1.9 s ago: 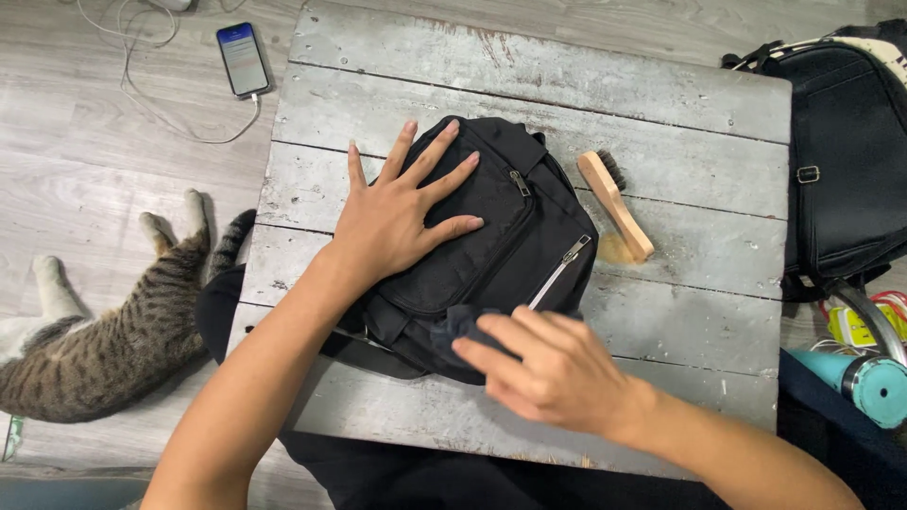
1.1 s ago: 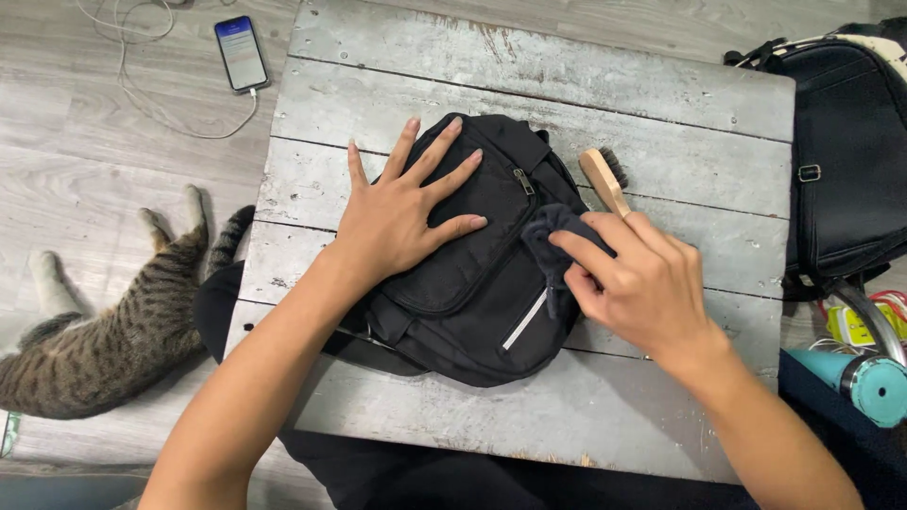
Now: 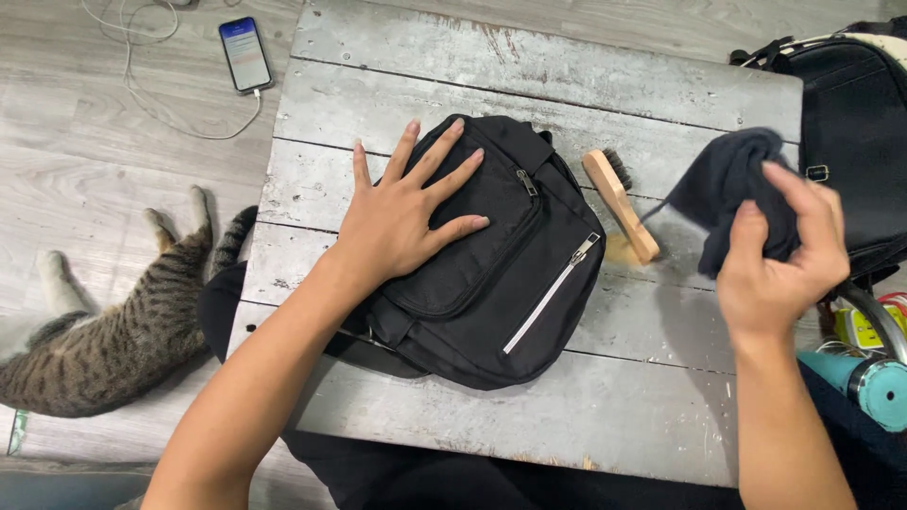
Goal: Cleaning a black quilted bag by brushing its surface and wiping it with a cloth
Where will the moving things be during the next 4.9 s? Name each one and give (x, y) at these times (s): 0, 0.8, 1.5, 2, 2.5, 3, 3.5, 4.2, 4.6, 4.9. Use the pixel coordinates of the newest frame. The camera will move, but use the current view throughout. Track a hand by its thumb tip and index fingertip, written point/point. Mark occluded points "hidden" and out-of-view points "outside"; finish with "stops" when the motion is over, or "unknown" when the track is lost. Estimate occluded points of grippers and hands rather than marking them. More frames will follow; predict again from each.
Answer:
black quilted mini backpack: (475, 252) (474, 251) (458, 229) (454, 229) (455, 230) (452, 228) (444, 223) (439, 216) stops
wooden-handled brush: (621, 205) (625, 204) (594, 239) (591, 241) (572, 261) (598, 246) (549, 294) (522, 326) (502, 347) (512, 330)
left hand: (482, 226)/(482, 155) (542, 245)/(563, 163) (490, 179)/(475, 117) (490, 183)/(484, 119) (489, 183)/(483, 121) (484, 180)/(477, 117) (455, 159)/(449, 110) (450, 153)/(442, 104) stops
right hand: (749, 207)/(759, 173) (626, 224)/(639, 216) (605, 261)/(600, 235) (600, 261)/(602, 232) (583, 273)/(586, 249) (605, 267)/(607, 244) (565, 304)/(568, 278) (537, 335)/(532, 298) (519, 349)/(512, 320) (522, 344)/(517, 311)

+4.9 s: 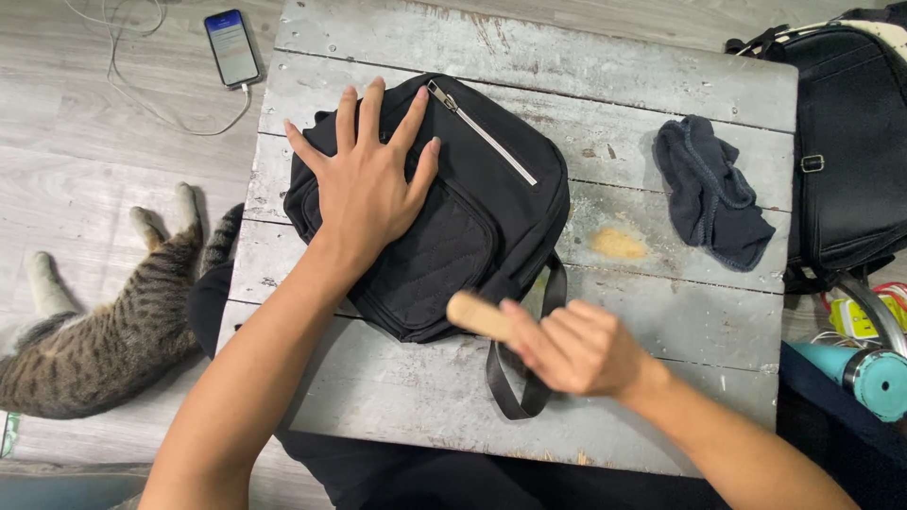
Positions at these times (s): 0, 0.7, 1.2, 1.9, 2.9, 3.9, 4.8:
wooden-handled brush: (505, 326) (567, 255) (510, 308) (557, 253) (514, 305) (572, 239) (523, 307)
left hand: (436, 143)/(426, 92) (436, 143)/(423, 91) (432, 139)/(414, 88) (433, 140)/(418, 88) (467, 187)/(496, 136) (473, 200)/(505, 156) (475, 199)/(504, 155)
right hand: (515, 340)/(510, 306) (573, 289)/(563, 255) (521, 326)/(514, 291) (571, 273)/(567, 243) (532, 307)/(526, 273) (572, 261)/(570, 235) (533, 308)/(534, 285)

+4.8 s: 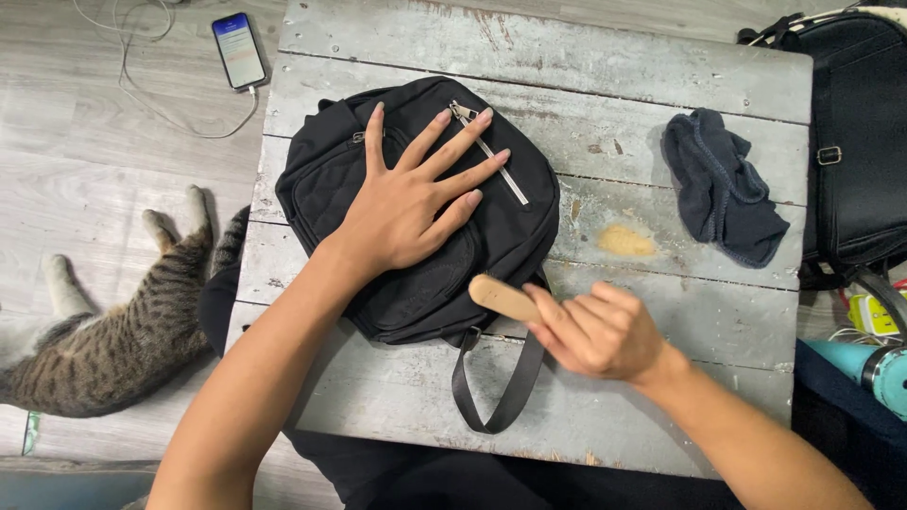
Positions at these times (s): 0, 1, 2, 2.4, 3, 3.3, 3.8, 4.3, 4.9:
dark grey cloth: (721, 186) (721, 186) (721, 186) (721, 186) (721, 186) (721, 186) (736, 140) (515, 274) (478, 302)
wooden-handled brush: (526, 307) (564, 256) (559, 254) (607, 215) (625, 192) (620, 199) stops
left hand: (477, 199)/(506, 154) (475, 199)/(508, 154) (476, 199)/(508, 154) (475, 199)/(508, 154) (478, 199)/(508, 154) (475, 198)/(508, 154) (494, 231)/(528, 186) (486, 217)/(526, 186) (487, 218)/(527, 189)
right hand: (537, 308)/(539, 284) (566, 276)/(585, 291) (566, 269)/(585, 283) (614, 238)/(624, 256) (619, 203)/(637, 180) (630, 200)/(667, 156) (725, 157)/(748, 122) (521, 297)/(516, 270) (485, 325)/(459, 315)

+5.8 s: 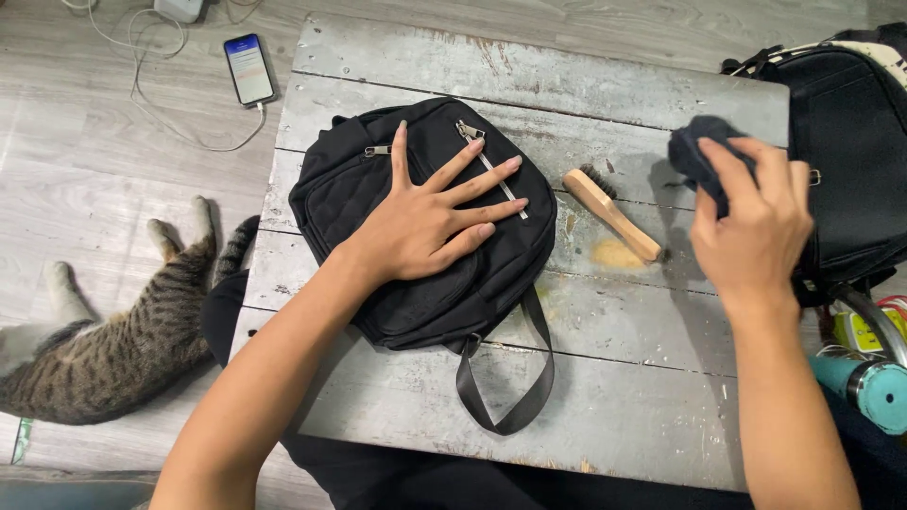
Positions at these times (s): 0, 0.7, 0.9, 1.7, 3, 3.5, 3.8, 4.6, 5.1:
dark grey cloth: (709, 159) (706, 197) stops
wooden-handled brush: (614, 214) (623, 201) (629, 221) (578, 271) (574, 276) (560, 282) (542, 295) (520, 309) (533, 300)
left hand: (492, 233)/(528, 203) (508, 285)/(505, 259) (501, 259)/(486, 253) (475, 285)/(472, 272) stops
right hand: (711, 189)/(702, 146) (636, 212)/(642, 203) (618, 235)/(631, 215) (574, 291)/(564, 270) (573, 284)/(563, 269) (562, 295)/(552, 274) (551, 301)/(540, 282) (529, 316)/(519, 296) (547, 303)/(535, 288)

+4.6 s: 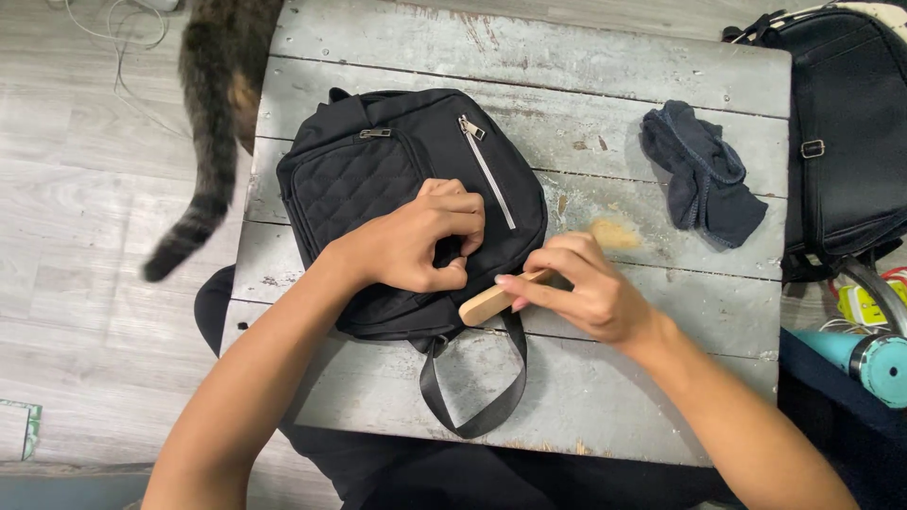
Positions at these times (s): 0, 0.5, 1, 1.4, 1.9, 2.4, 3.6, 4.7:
wooden-handled brush: (507, 293) (520, 284) (552, 258) (528, 274) (551, 261) (559, 254) (521, 279) (532, 275)
right hand: (519, 300)/(508, 280) (537, 286)/(525, 271) (563, 265)/(553, 245) (543, 282)/(530, 263) (560, 268)/(548, 250) (564, 267)/(551, 248) (533, 283)/(521, 264) (543, 281)/(529, 259)

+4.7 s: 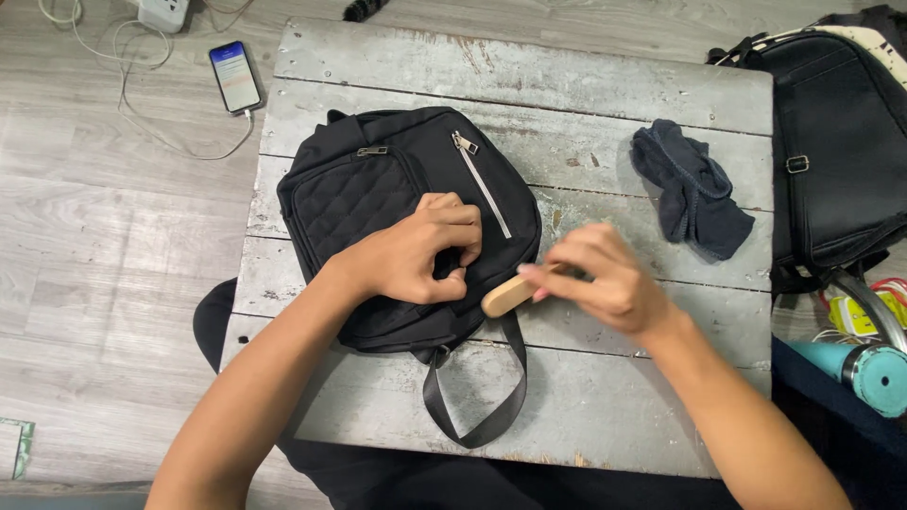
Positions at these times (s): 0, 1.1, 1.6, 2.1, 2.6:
dark grey cloth: (689, 188) (689, 188) (689, 188) (673, 158) (508, 305)
wooden-handled brush: (527, 286) (599, 201) (586, 214) (576, 221) (576, 221)
left hand: (464, 280)/(458, 269) (463, 280)/(458, 269) (468, 293)/(457, 269) (489, 297)/(467, 265) (490, 255)/(472, 261)
right hand: (539, 292)/(525, 271) (601, 199)/(594, 197) (586, 230)/(579, 226) (675, 175)/(685, 137) (505, 352)/(475, 321)

